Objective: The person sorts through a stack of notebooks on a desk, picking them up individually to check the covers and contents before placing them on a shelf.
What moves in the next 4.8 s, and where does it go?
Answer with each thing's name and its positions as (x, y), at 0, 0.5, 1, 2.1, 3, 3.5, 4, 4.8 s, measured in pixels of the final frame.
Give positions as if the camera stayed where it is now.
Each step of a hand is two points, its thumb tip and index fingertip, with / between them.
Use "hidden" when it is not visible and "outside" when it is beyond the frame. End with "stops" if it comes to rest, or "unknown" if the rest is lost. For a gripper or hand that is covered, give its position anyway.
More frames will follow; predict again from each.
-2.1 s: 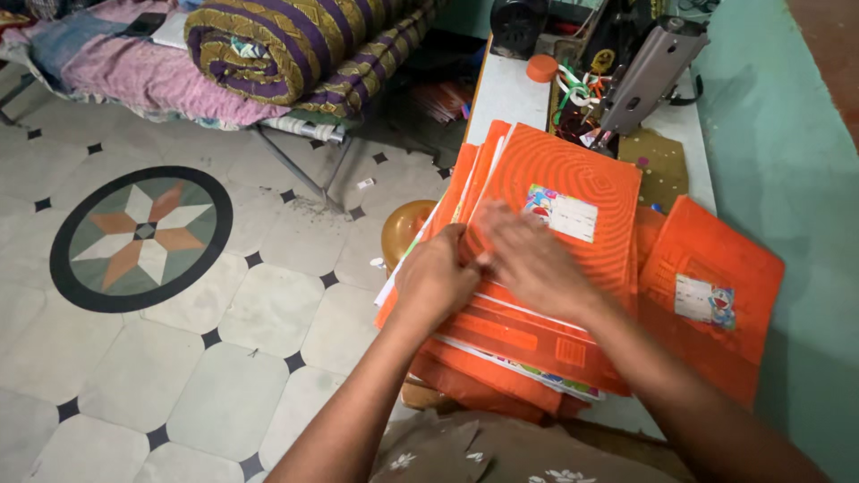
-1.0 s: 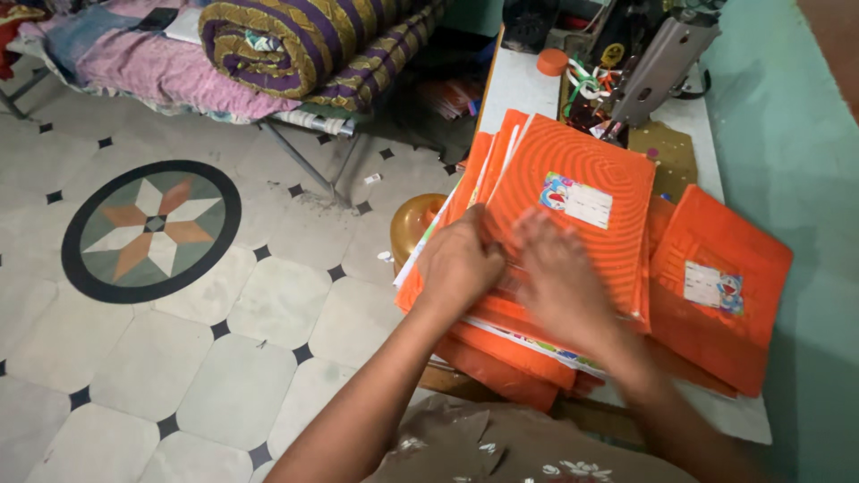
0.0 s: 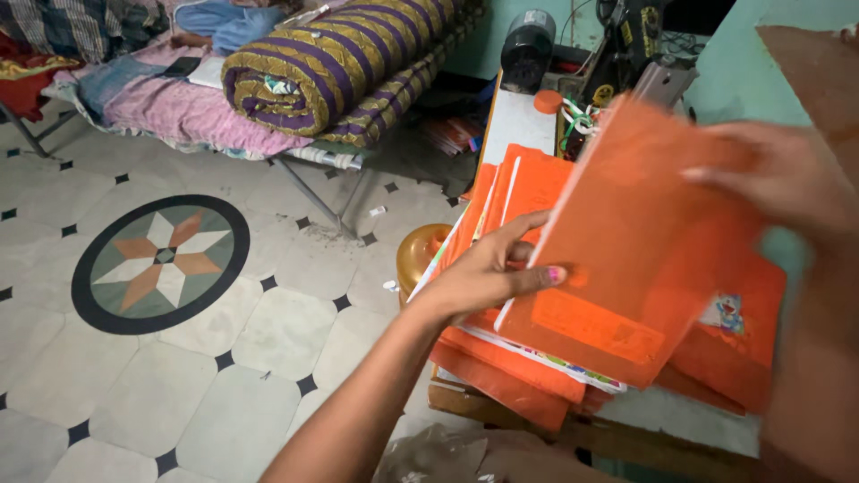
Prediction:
orange swirl-patterned notebook with cartoon label: (638, 241) (566, 265) (565, 262) (559, 257) (542, 251) (612, 211) (565, 232) outside
left hand: (560, 279)/(560, 217) (502, 267)/(507, 247) (508, 265)/(509, 236) (476, 231)/(494, 234) (498, 252)/(486, 215) (496, 237)/(460, 228) (525, 323)/(476, 216) outside
right hand: (684, 166)/(694, 136) (495, 224)/(493, 192) (500, 221)/(498, 190) (470, 300)/(485, 264) (548, 334)/(550, 283) (664, 264)/(662, 225) (693, 276)/(675, 224) (512, 422)/(466, 329)

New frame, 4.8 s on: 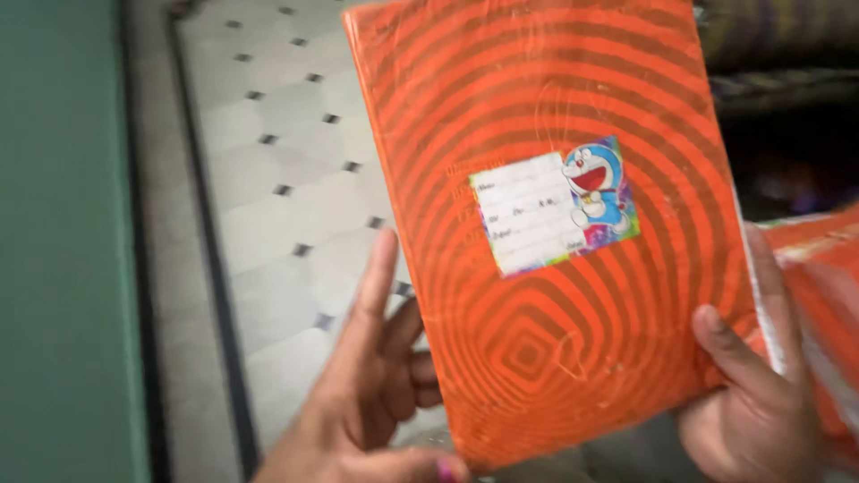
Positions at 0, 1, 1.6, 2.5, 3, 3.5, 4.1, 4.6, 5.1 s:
orange swirl-patterned notebook with cartoon label: (557, 215) hidden outside outside outside outside outside hidden hidden
left hand: (459, 456)/(388, 234) outside outside outside outside outside outside outside outside
right hand: (712, 307)/(748, 227) outside outside outside outside outside outside outside outside

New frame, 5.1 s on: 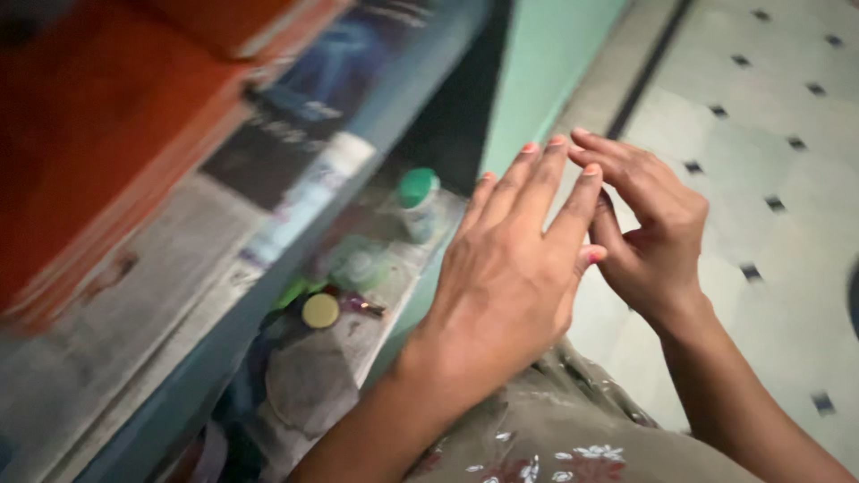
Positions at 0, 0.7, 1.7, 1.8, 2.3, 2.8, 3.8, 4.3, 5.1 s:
left hand: (596, 254)/(591, 166) outside unknown
right hand: (596, 191)/(579, 150) outside outside unknown

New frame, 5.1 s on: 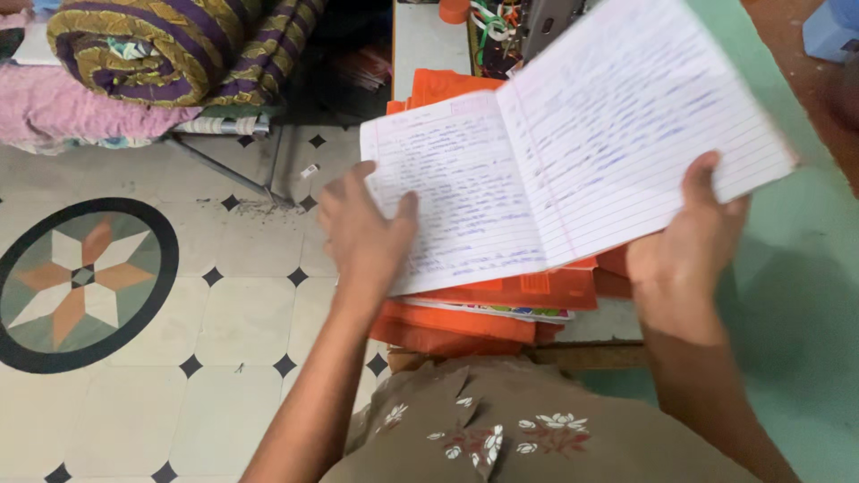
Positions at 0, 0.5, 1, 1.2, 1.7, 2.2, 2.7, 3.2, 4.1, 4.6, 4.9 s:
orange notebook with flower label: (530, 181) (545, 182) (528, 198) (525, 198) (476, 193) (463, 197) (471, 206) (474, 210) (484, 220) (499, 212) (464, 286)
left hand: (407, 199)/(368, 164) (344, 132)/(376, 79) (419, 184)/(385, 163) (436, 188)/(373, 168) (442, 211)/(414, 167) (426, 212)/(407, 178) (423, 221)/(405, 182) (426, 225)/(407, 187) (432, 226)/(415, 182) (400, 275)/(364, 178) (407, 430)/(305, 282)
right hand: (707, 144)/(720, 113) (650, 209)/(634, 186) (605, 223)/(589, 208) (601, 237)/(589, 224) (627, 218)/(639, 190) (496, 225)/(504, 173) (451, 210)/(452, 165) (429, 178)/(429, 136) (492, 196)/(501, 152) (611, 241)/(587, 174) (587, 324)/(570, 218)

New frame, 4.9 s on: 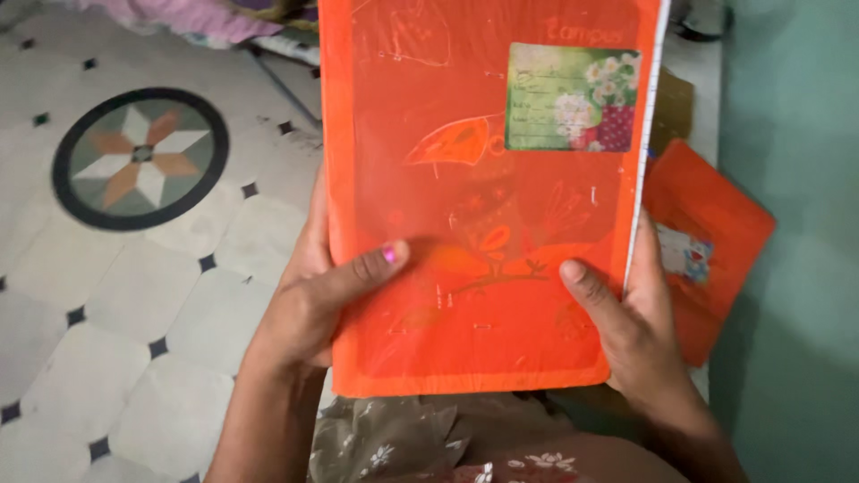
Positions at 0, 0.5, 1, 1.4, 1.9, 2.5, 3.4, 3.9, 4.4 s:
orange notebook with flower label: (483, 181) (351, 291) outside outside hidden hidden hidden hidden hidden
left hand: (400, 246)/(373, 136) (266, 384)/(225, 268) outside unknown
right hand: (571, 259)/(595, 187) (462, 326)/(455, 273) outside/(159, 427) outside outside unknown

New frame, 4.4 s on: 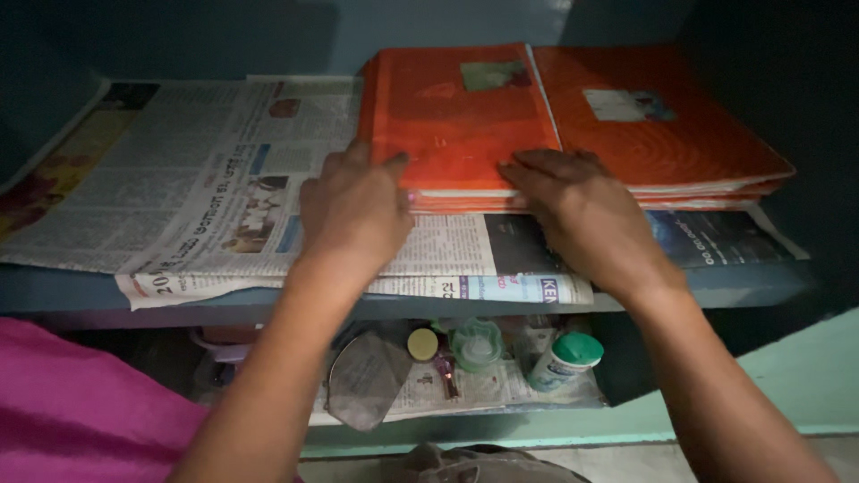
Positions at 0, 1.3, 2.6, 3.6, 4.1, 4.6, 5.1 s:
left hand: (408, 202)/(405, 154) (447, 217)/(446, 174) unknown
right hand: (525, 207)/(508, 165) (547, 209)/(506, 169) unknown

